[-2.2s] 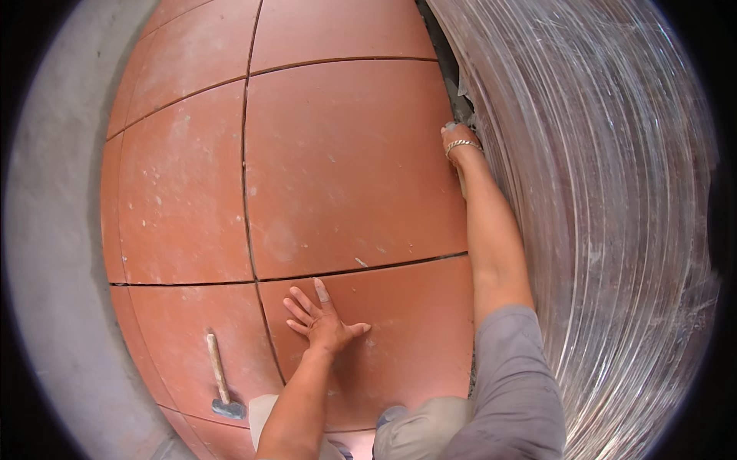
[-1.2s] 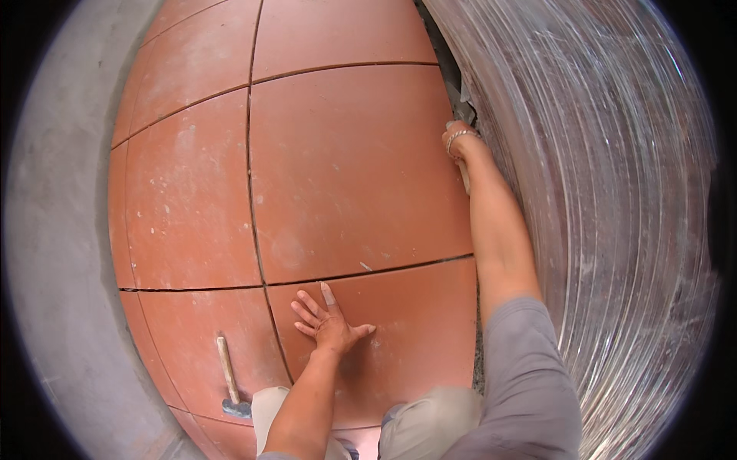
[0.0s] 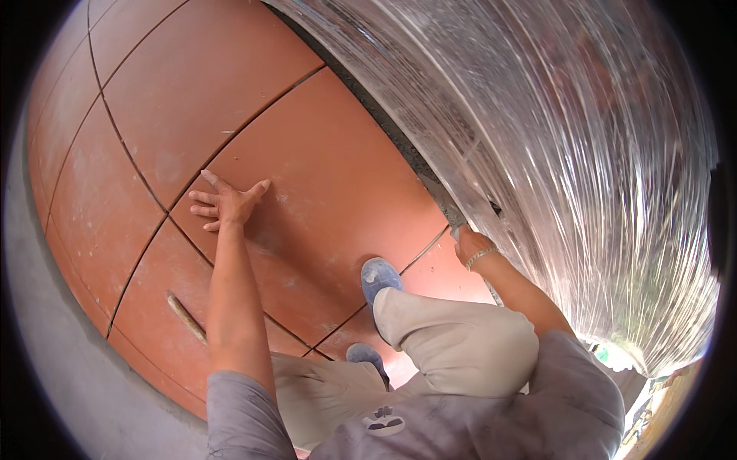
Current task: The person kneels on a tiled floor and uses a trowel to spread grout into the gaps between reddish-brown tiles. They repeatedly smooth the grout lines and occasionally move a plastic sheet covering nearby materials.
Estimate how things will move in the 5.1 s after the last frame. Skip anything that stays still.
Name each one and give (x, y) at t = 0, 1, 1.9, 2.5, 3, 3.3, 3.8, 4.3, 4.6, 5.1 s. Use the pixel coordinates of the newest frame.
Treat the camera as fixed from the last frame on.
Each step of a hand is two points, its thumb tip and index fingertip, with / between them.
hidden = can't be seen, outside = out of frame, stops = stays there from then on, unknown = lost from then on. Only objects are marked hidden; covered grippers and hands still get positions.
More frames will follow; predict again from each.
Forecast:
notched metal trowel with wooden handle: (456, 225) hidden (296, 97) (174, 10) (90, 26) (93, 24) (176, 2) outside outside outside
left hand: (266, 184)/(204, 173) (251, 292)/(215, 282) (176, 254)/(170, 254) unknown
right hand: (461, 243)/(467, 236) (445, 252)/(452, 244) (300, 128)/(314, 124) (125, 35)/(175, 37) unknown

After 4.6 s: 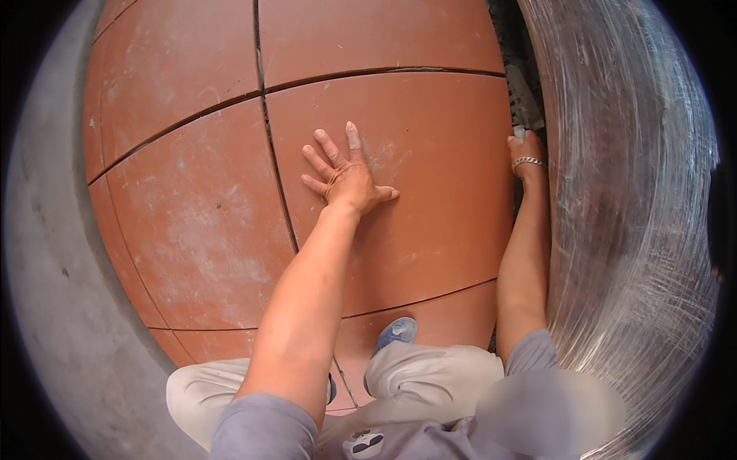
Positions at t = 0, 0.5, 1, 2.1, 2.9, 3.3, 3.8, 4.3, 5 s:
notched metal trowel with wooden handle: (523, 123) (524, 151) (520, 249) (528, 132) (525, 141) (524, 233) (525, 161) (524, 172) (525, 187)
right hand: (507, 134)/(520, 136) (510, 169)/(521, 166) (509, 267)/(518, 263) (513, 142)/(527, 141) (516, 161)/(525, 157) (511, 255)/(523, 249) (513, 179)/(524, 176) (512, 189)/(523, 185) (512, 206)/(522, 202)

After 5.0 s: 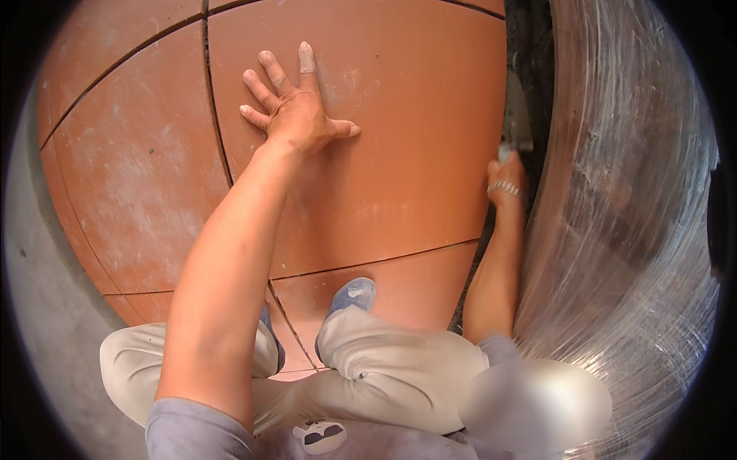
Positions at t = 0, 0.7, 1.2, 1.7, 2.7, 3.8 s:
notched metal trowel with wooden handle: (511, 144) (473, 302) (470, 304) (458, 264) hidden outside
left hand: (353, 130)/(302, 48) (346, 127)/(302, 44) (342, 124)/(300, 44) (357, 137)/(303, 53) (186, 169)/(168, 127) unknown
right hand: (494, 163)/(506, 160) (460, 326)/(472, 319) (455, 325)/(465, 320) (459, 285)/(468, 281) (466, 234)/(482, 223) outside

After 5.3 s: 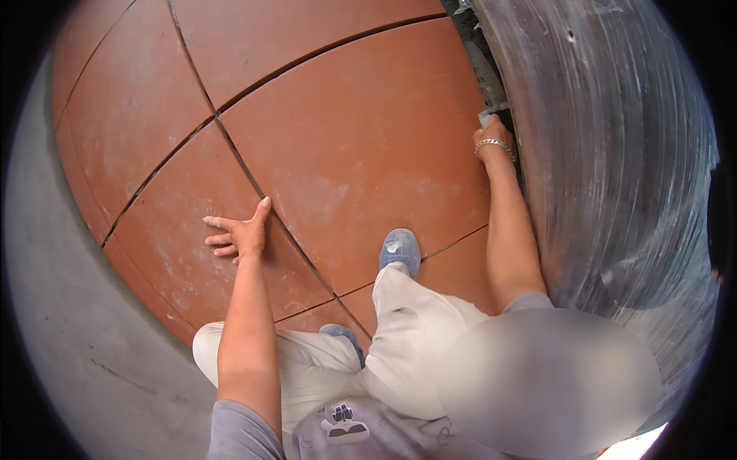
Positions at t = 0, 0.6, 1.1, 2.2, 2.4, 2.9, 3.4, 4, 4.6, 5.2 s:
notched metal trowel with wooden handle: (489, 109) (513, 183) (514, 173) (511, 190) (515, 196) (487, 71) (488, 90) (485, 84) (503, 170) (514, 245)
right hand: (482, 129)/(491, 122) (501, 204)/(511, 198) (502, 181)/(516, 178) (500, 208)/(508, 202) (502, 208)/(511, 206) (479, 92)/(490, 84) (479, 115)/(487, 108) (478, 104)/(490, 94) (505, 177)/(506, 185) (508, 248)/(519, 247)

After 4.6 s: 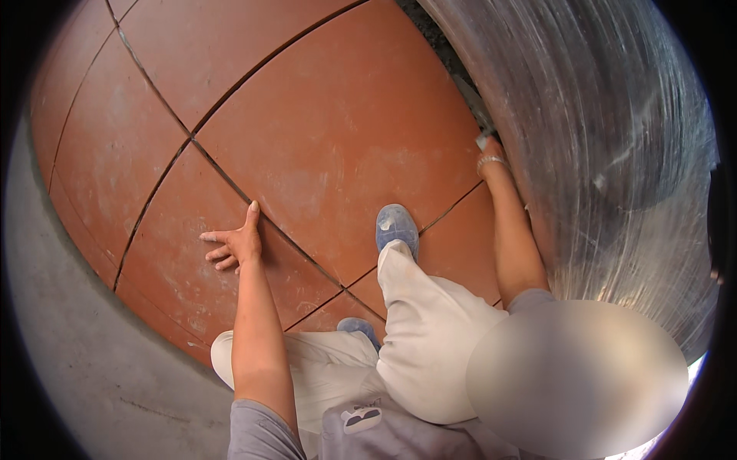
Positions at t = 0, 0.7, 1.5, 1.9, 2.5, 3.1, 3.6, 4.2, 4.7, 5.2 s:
notched metal trowel with wooden handle: (484, 132) (514, 204) (497, 152) (491, 143) (496, 147) (498, 155) (504, 169) (432, 40) (461, 91) (516, 230)
right hand: (487, 138)/(491, 146) (509, 208)/(520, 205) (486, 167)/(498, 157) (481, 155)/(495, 146) (489, 165)/(499, 151) (493, 171)/(501, 161) (492, 181)/(505, 172) (414, 49)/(434, 53) (455, 111)/(465, 104) (510, 234)/(518, 235)

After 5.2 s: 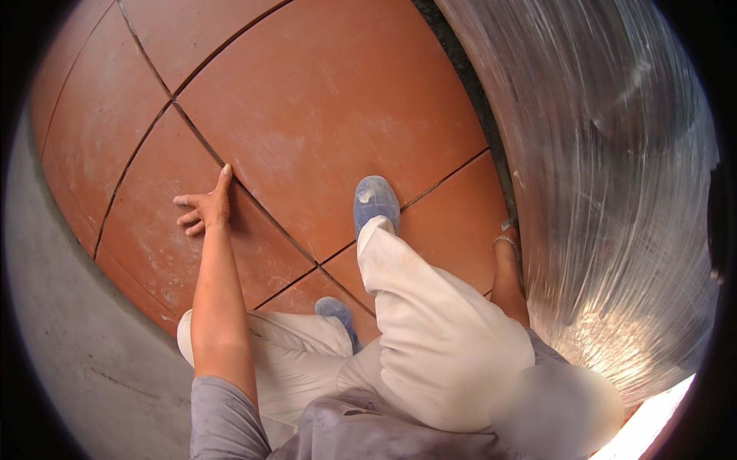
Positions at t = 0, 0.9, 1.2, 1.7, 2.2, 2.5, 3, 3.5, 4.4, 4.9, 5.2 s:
notched metal trowel with wooden handle: (509, 221) (440, 128) (396, 61) outside outside outside outside outside outside outside outside
left hand: (230, 167)/(176, 203) (203, 202)/(176, 195) (208, 207)/(177, 195) (207, 258)/(187, 222) (174, 206)/(166, 187) (140, 170)/(144, 158) outside stops
right hand: (502, 224)/(511, 227) (439, 185)/(455, 166) (425, 127)/(441, 107) outside outside outside outside outside outside outside outside

